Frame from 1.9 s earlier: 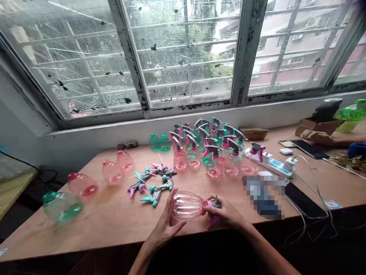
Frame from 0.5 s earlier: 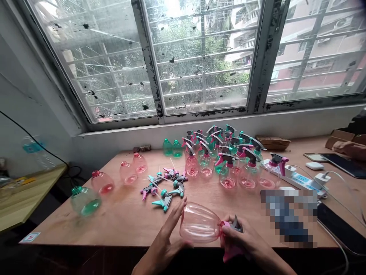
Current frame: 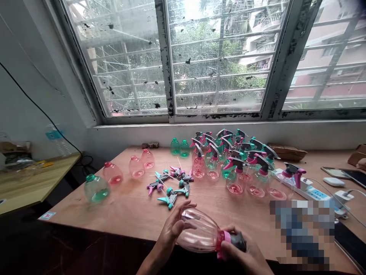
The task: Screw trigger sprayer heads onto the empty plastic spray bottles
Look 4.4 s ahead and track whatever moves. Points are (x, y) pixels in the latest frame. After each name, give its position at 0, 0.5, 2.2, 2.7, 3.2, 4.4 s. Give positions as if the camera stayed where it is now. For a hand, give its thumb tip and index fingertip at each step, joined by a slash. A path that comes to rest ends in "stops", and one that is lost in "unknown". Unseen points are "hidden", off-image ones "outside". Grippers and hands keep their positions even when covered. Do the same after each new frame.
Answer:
pink spray bottle with pink and grey trigger head: (201, 232) (202, 235) (215, 179) stops
translucent pink plastic bottle: (137, 167) (137, 167) (137, 167) (137, 167) (137, 167) (165, 221)
left hand: (182, 221)/(192, 204) (181, 215)/(189, 208) (222, 190)/(210, 173) (216, 193)/(205, 176) (140, 160)/(136, 155) (172, 230)/(165, 206)

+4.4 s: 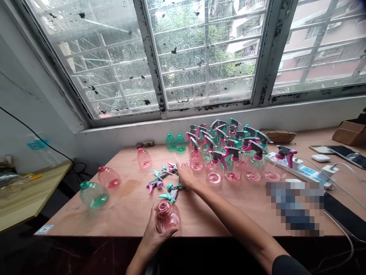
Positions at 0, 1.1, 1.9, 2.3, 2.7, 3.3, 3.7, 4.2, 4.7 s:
translucent pink plastic bottle: (168, 218) (193, 205) (195, 211) (196, 212) (195, 213) (202, 211) (201, 210) (199, 209) (202, 206)
pink and grey trigger sprayer head: (178, 170) (293, 262) (275, 251) (279, 247) (264, 235) (245, 220) (235, 214) (226, 217) (228, 211)
left hand: (176, 224)/(166, 203) (193, 214)/(191, 191) (196, 220)/(194, 196) (196, 222)/(195, 198) (195, 221)/(194, 197) (200, 224)/(204, 196) (203, 213)/(203, 193) (195, 205)/(189, 189) (200, 217)/(183, 185)
right hand: (174, 173)/(175, 167) (282, 241)/(275, 241) (264, 238)/(256, 242) (267, 233)/(257, 235) unknown

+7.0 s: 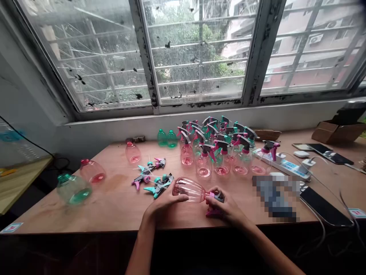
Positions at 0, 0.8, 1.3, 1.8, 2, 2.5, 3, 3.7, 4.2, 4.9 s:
left hand: (190, 198)/(188, 180) (187, 205)/(180, 180) (186, 203)/(179, 179) (188, 208)/(183, 182) (189, 213)/(177, 181) (187, 212)/(180, 183) (187, 213)/(177, 181) (189, 210)/(176, 180) (189, 209)/(176, 180) (189, 206)/(179, 182)

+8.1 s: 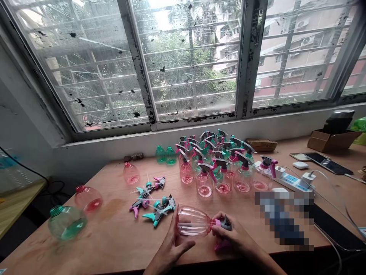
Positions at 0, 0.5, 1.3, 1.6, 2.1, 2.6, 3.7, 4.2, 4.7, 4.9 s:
left hand: (191, 240)/(176, 205) (190, 238)/(181, 206) (180, 230)/(182, 205) (185, 244)/(180, 208) (188, 244)/(180, 206) (189, 246)/(179, 205) (186, 248)/(181, 209) (184, 247)/(181, 209) (185, 246)/(182, 210) (186, 243)/(180, 206)

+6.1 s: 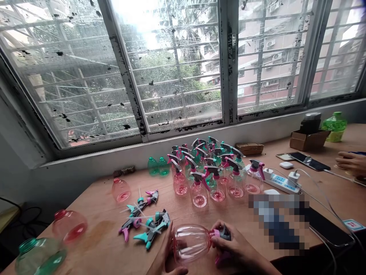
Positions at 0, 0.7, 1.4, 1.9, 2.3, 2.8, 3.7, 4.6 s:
left hand: (183, 268)/(172, 222) (181, 270)/(176, 225) (182, 268)/(172, 222) (184, 269)/(175, 222) (178, 272)/(178, 224) (179, 274)/(178, 227) (185, 274)/(172, 224) (184, 265)/(172, 223)

